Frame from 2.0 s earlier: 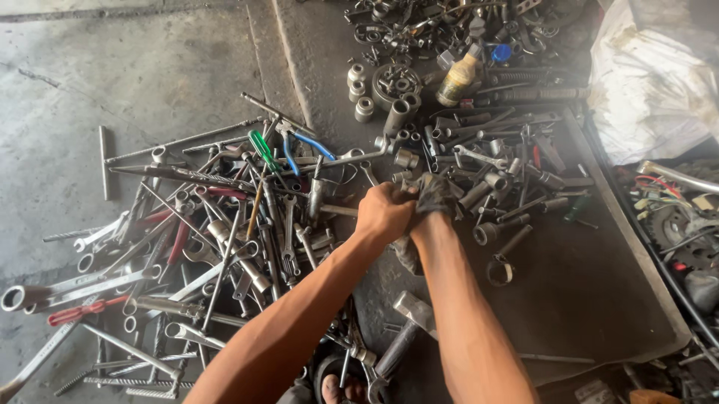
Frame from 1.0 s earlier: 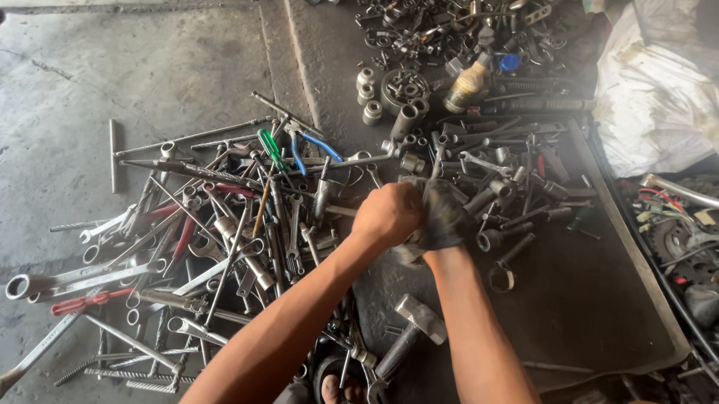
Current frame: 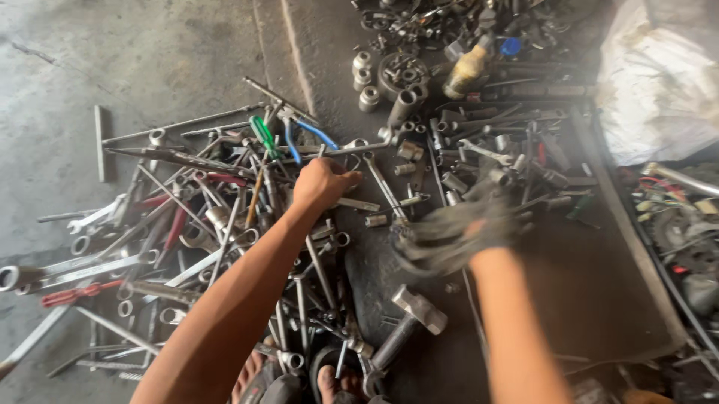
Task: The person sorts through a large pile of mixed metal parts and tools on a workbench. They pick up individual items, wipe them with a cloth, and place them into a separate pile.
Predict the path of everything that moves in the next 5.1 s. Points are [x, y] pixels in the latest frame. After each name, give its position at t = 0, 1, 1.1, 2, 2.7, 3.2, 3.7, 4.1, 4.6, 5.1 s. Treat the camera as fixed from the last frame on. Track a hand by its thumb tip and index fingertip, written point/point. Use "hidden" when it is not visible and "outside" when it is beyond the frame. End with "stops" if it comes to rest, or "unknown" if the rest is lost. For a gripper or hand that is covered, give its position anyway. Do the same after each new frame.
checkered dirty cloth: [455, 233] [459, 222] [446, 214] [408, 244] [401, 270] [409, 261] [429, 176] [424, 186] [434, 188] [445, 180]
T-shaped steel socket wrench: [343, 202] [348, 200] [354, 200] [405, 196] [413, 174] [441, 135] [442, 133] [411, 153] hidden hidden
left hand: [363, 176]/[346, 177] [334, 178]/[331, 164] [356, 168]/[356, 153] [451, 173]/[407, 180] [409, 177]/[413, 188] [385, 204]/[366, 193] [382, 215]/[369, 198] [371, 221]/[358, 209] [393, 191]/[412, 152] [410, 166]/[407, 161]
right hand: [417, 222]/[420, 211] [433, 200]/[439, 177] [413, 198]/[417, 169] [389, 240]/[395, 238] [384, 257]/[394, 243] [396, 252]/[400, 247] [412, 164]/[425, 157] [417, 175]/[429, 169] stops

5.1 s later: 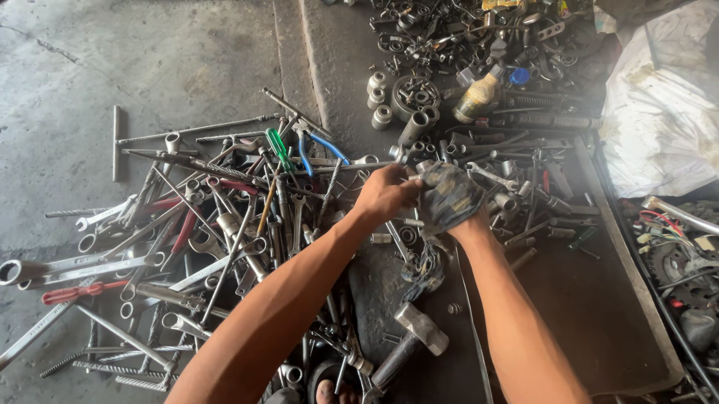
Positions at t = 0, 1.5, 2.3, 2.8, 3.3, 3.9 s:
checkered dirty cloth: [449, 199] [463, 200] [469, 204] [453, 191] [466, 206] [500, 211]
T-shaped steel socket wrench: hidden [446, 153] [471, 215] [466, 201] hidden hidden
left hand: [418, 183]/[413, 179] [427, 160]/[420, 187] [445, 211]/[447, 218] [437, 196]/[428, 232] [444, 232]/[439, 213] [332, 189]/[324, 189]
right hand: [424, 195]/[435, 184] [507, 201]/[500, 194] [470, 179]/[457, 184] [448, 164]/[439, 168] [454, 181]/[447, 185] [553, 165]/[543, 166]

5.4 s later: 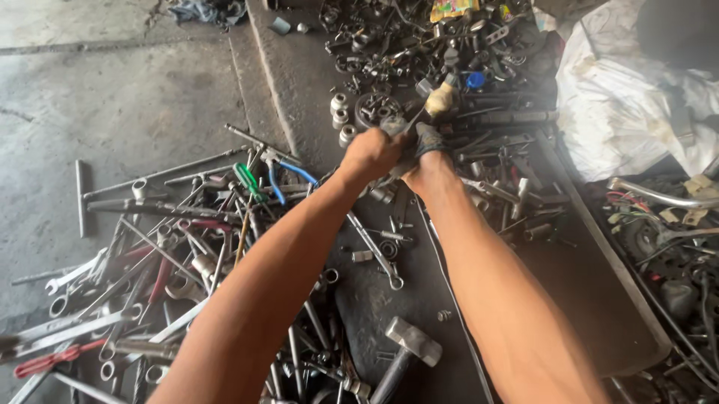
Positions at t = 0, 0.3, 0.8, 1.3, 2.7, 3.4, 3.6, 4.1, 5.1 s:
checkered dirty cloth: [410, 144] [367, 161] [442, 166] [391, 165] [403, 212] [473, 192] [484, 193] [478, 185] [471, 194]
left hand: [410, 134]/[392, 146] [410, 152]/[401, 170] [428, 176]/[422, 188] [426, 162]/[418, 178] [406, 137]/[406, 138] [326, 217]/[322, 216] [332, 226]/[330, 219] [310, 196]/[310, 184] [225, 162]/[213, 154]
right hand: [417, 119]/[405, 126] [418, 132]/[402, 136] [444, 129]/[429, 132] [426, 130]/[413, 135] [419, 162]/[409, 161] [539, 149]/[508, 162] [546, 156]/[504, 157] [531, 146]/[506, 146] [507, 156]/[475, 166]

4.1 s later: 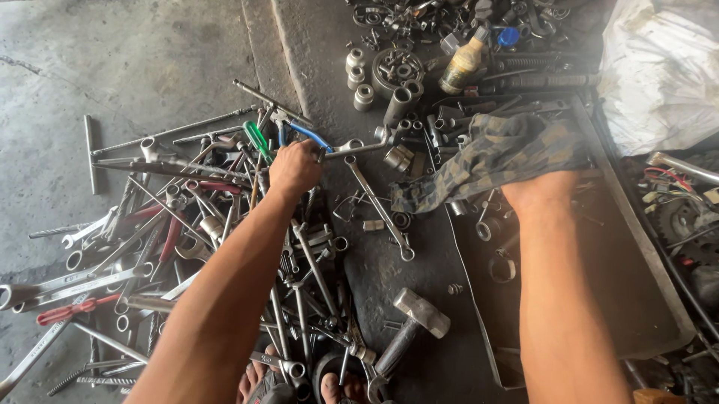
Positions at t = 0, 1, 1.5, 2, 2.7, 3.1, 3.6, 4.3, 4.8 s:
checkered dirty cloth: [500, 157] [492, 166] [425, 134] [440, 134] [472, 111] [467, 156] [437, 137] [464, 131] [435, 168]
green-handled screwdriver: [258, 141] hidden hidden hidden hidden hidden hidden hidden [417, 125]
left hand: [317, 162]/[318, 149] [227, 121]/[215, 112] [452, 135]/[451, 139] [444, 132]/[446, 142] [455, 149]/[453, 165] [433, 146]/[431, 156] [433, 143]/[431, 139] [439, 155]/[438, 164] [426, 118]/[418, 119]
right hand: [565, 115]/[536, 114] [537, 125]/[499, 135] [449, 120]/[433, 121] [463, 116]/[449, 122] [502, 78]/[489, 84] [511, 101]/[499, 106] [451, 109]/[447, 112] [501, 96]/[488, 105] [448, 128]/[428, 132]

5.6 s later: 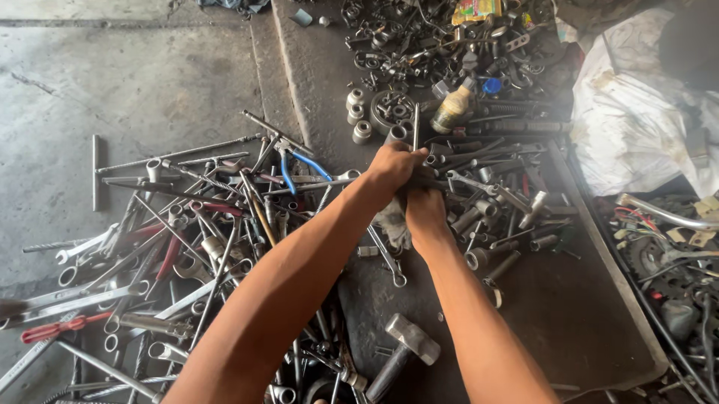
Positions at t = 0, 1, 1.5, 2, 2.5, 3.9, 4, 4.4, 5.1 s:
checkered dirty cloth: [404, 202] [511, 175] [502, 167] [482, 178] [409, 151] [415, 202] [406, 208] [375, 247] [501, 182]
green-handled screwdriver: [415, 151] hidden hidden hidden [529, 179] stops
thin yellow-handled screwdriver: [259, 215] [259, 215] [255, 224] hidden hidden [455, 159] [446, 155] [385, 158] hidden
left hand: [422, 152]/[416, 156] [278, 198]/[272, 190] [279, 213]/[278, 207] [292, 227]/[294, 225] [440, 197]/[454, 171] [442, 174]/[408, 175] [422, 158]/[392, 182] [388, 140]/[389, 152] [374, 177]/[364, 173]
right hand: [414, 190]/[401, 182] [551, 151]/[522, 148] [561, 146]/[541, 130] [530, 153]/[511, 132] [449, 153]/[433, 148] [453, 164]/[433, 163] [441, 172]/[425, 170] [395, 213]/[381, 223] [584, 144]/[551, 139]

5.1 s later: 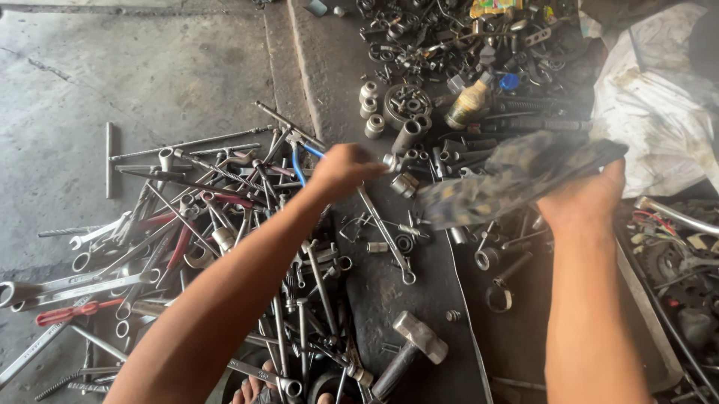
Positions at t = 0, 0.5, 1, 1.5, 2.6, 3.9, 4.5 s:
checkered dirty cloth: [517, 177] [582, 130] [530, 169] [497, 193] [490, 208] [449, 186] [452, 200]
left hand: [386, 166]/[376, 163] [541, 159]/[542, 149] [374, 191]/[371, 190] [339, 252]/[322, 244] [334, 279]/[329, 267] [436, 177]/[422, 193] [444, 186]/[430, 178]
right hand: [606, 142]/[572, 135] [574, 142]/[563, 117] [568, 132]/[551, 112] [542, 141]/[520, 127] [551, 143]/[518, 133] [440, 148]/[429, 161] [447, 158]/[429, 170]

